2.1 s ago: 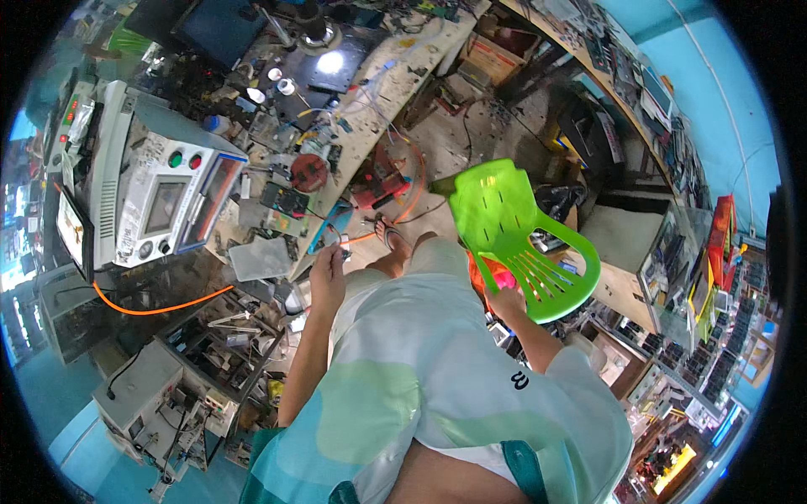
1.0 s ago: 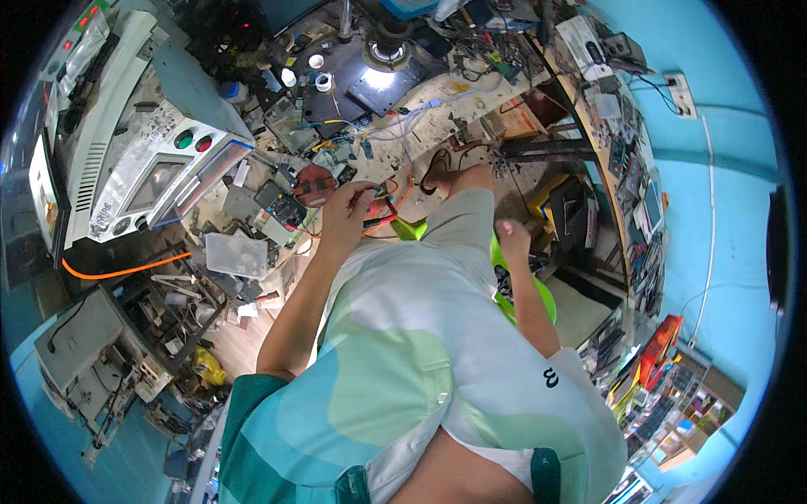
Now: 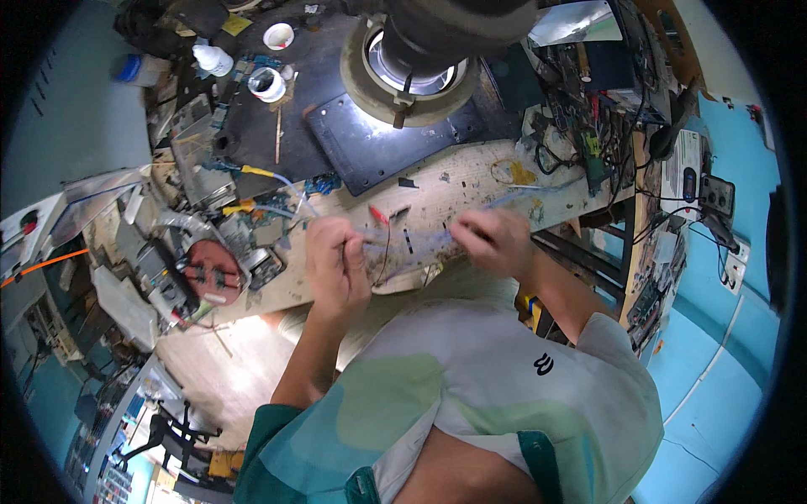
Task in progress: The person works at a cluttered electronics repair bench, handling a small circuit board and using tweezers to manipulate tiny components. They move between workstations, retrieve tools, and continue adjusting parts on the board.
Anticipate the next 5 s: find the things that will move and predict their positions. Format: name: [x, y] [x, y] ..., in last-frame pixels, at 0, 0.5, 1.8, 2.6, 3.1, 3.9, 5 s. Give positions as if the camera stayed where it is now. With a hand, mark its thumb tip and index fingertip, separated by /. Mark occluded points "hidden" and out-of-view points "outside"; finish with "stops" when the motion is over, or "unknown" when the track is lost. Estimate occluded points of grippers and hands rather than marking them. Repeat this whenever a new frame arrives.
small blue circuit board: [385, 258] [392, 271] [457, 309] [421, 254] [430, 251] [445, 244] [445, 245]
black rectangular plate: [391, 132] [391, 132] [400, 129] [413, 236] stops
bundle of pale blue test leads: [414, 239] [466, 323] hidden hidden hidden hidden [517, 244]
left hand: [359, 234]/[353, 231] [382, 262]/[376, 262] [449, 323]/[459, 303] [408, 262]/[417, 244] [432, 268]/[453, 242] [427, 252]/[428, 242] [373, 311]/[374, 302]
right hand: [461, 235]/[451, 230] [523, 297]/[545, 297] [447, 149]/[400, 95] [444, 268]/[437, 215] [493, 194]/[496, 169] [471, 248]/[478, 229] [552, 335]/[547, 325]

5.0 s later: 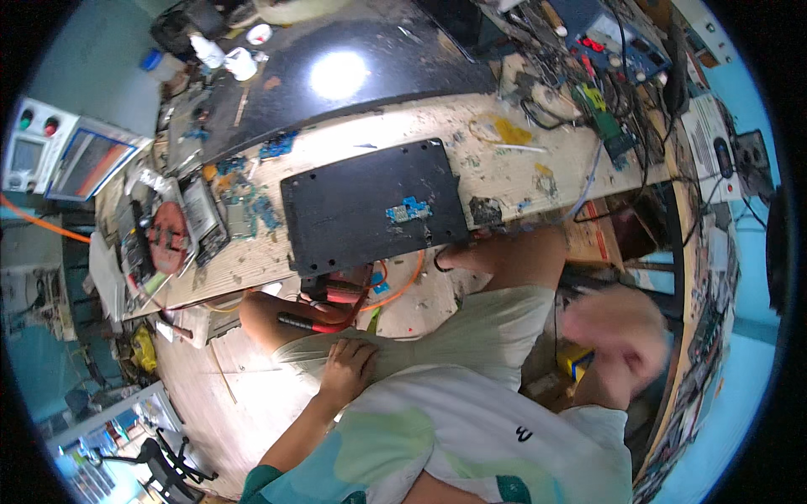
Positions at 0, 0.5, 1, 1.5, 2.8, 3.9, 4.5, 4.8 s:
left hand: [371, 358]/[373, 348] [373, 355]/[371, 346] [347, 344]/[344, 341] [316, 352]/[310, 340] [373, 488]/[391, 491] [295, 485]/[307, 480] [252, 486]/[262, 482] outside
right hand: [592, 348]/[584, 334] [676, 501]/[681, 492] [539, 132]/[542, 122] [554, 223]/[571, 223] [181, 392]/[189, 388] [145, 405]/[146, 404] [146, 481]/[146, 478] [158, 491]/[158, 489]

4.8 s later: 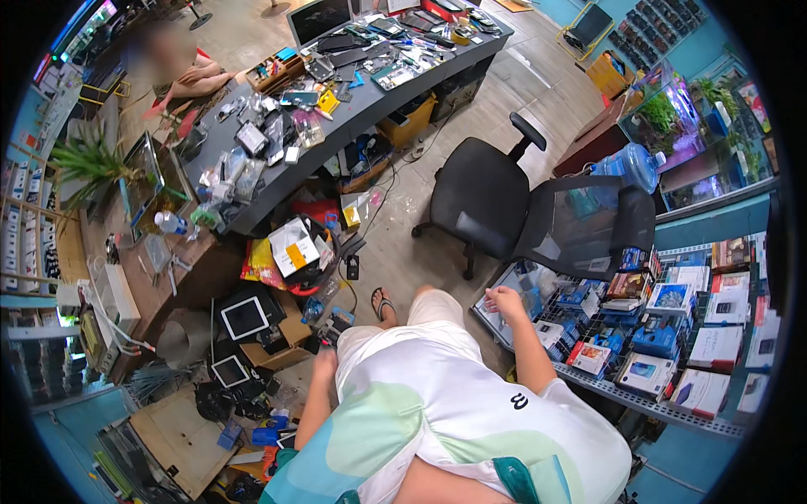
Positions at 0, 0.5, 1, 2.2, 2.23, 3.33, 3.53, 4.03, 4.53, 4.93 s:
metal tweezers: hidden hidden hidden hidden hidden [431, 62] [423, 66] [363, 185] [384, 375] [382, 450]
left hand: [333, 348]/[337, 354] [321, 317]/[323, 320] [349, 296]/[351, 303] [353, 298]/[355, 306] [353, 299]/[356, 307] [377, 315]/[379, 322] [385, 324]/[387, 331] [372, 209]/[367, 208] [396, 380]/[400, 373] [396, 452]/[399, 445]
right hand: [486, 290]/[487, 297] [458, 133]/[460, 138] [429, 63]/[430, 63] [443, 40]/[445, 47] [443, 41]/[446, 46] [433, 61]/[440, 66] [422, 70]/[427, 76] [358, 182]/[370, 186] [379, 379]/[380, 377] [378, 452]/[381, 449]

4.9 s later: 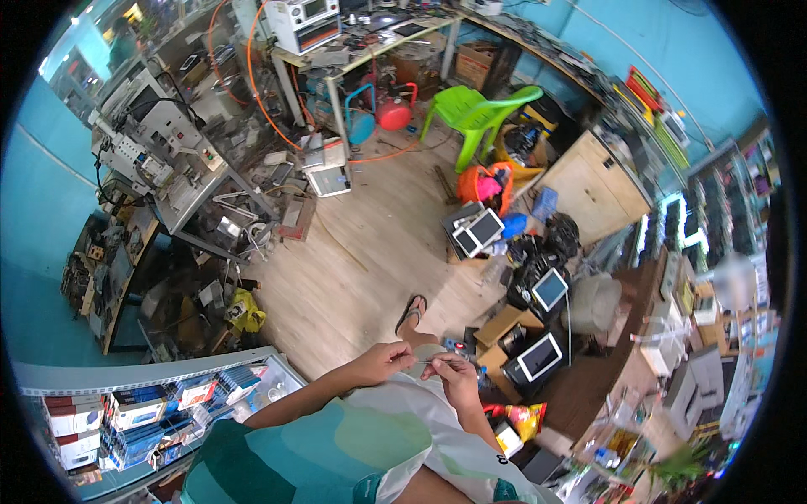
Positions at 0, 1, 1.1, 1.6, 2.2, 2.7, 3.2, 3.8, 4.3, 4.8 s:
metal tweezers: [429, 360] [404, 108] [407, 100] [457, 60] [442, 39] [439, 29] [440, 38] hidden hidden hidden
left hand: [412, 359]/[408, 363] [390, 104]/[390, 111] [395, 96]/[395, 103] [387, 64]/[387, 68] [394, 42]/[392, 47] [400, 51]/[396, 53] [396, 44]/[394, 48] [344, 33]/[340, 36] [338, 42]/[335, 45] [387, 24]/[384, 20]
right hand: [434, 360]/[429, 360] [415, 107]/[409, 108] [420, 99]/[413, 99] [461, 60]/[456, 58] [442, 39]/[438, 40] [436, 28]/[433, 31] [435, 39]/[434, 42] [454, 59]/[456, 61] stops

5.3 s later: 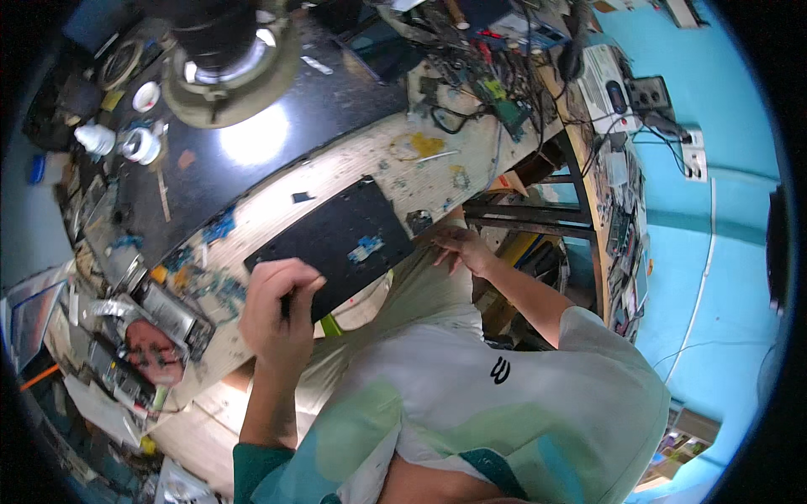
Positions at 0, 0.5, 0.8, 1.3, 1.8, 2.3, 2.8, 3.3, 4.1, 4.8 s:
metal tweezers: [448, 249] [459, 265] [442, 276] [440, 268] [439, 281] [447, 251] [453, 187] [399, 165] hidden hidden
left hand: [320, 274]/[308, 273] [408, 334]/[402, 330] [384, 319]/[374, 317] [368, 297]/[360, 293] [381, 295]/[365, 295] [351, 219]/[352, 200] [250, 269]/[243, 281] [230, 259]/[232, 246] [299, 304]/[273, 301] [296, 478]/[292, 476]
right hand: [440, 239]/[433, 239] [444, 261]/[439, 256] [437, 279]/[434, 271] [430, 275]/[428, 268] [439, 287]/[436, 277] [441, 258]/[441, 246] [433, 182]/[430, 169] [397, 186]/[400, 151] [420, 181]/[425, 135] [217, 499]/[202, 489]

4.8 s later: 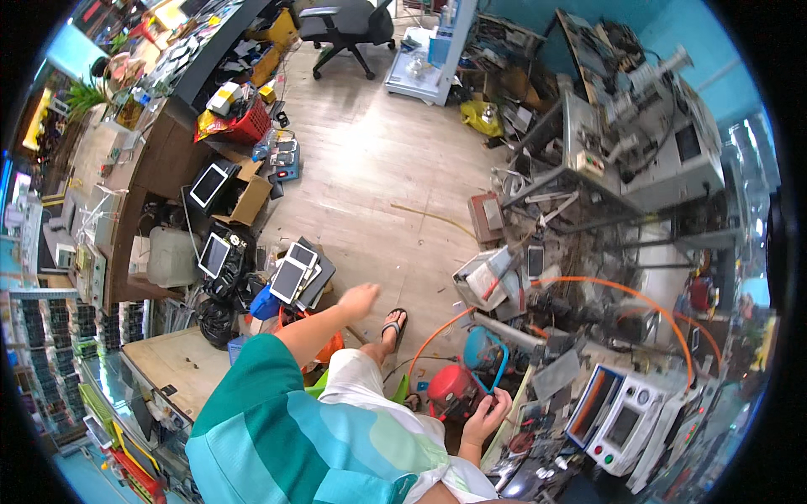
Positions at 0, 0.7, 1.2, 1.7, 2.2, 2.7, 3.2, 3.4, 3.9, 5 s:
left hand: [372, 302]/[374, 296] [314, 429]/[307, 431] [298, 338]/[299, 346] [300, 212]/[304, 223] [239, 64]/[238, 72] [229, 20]/[226, 22] [231, 24]/[229, 23] stops
right hand: [489, 398]/[497, 391] [526, 297]/[526, 302] [478, 213]/[485, 230] [350, 40]/[360, 47] [330, 23]/[335, 28] [299, 29]/[303, 32] [303, 43]/[305, 42] [304, 43]/[307, 41] [308, 42]/[310, 40] [274, 13]/[279, 12]

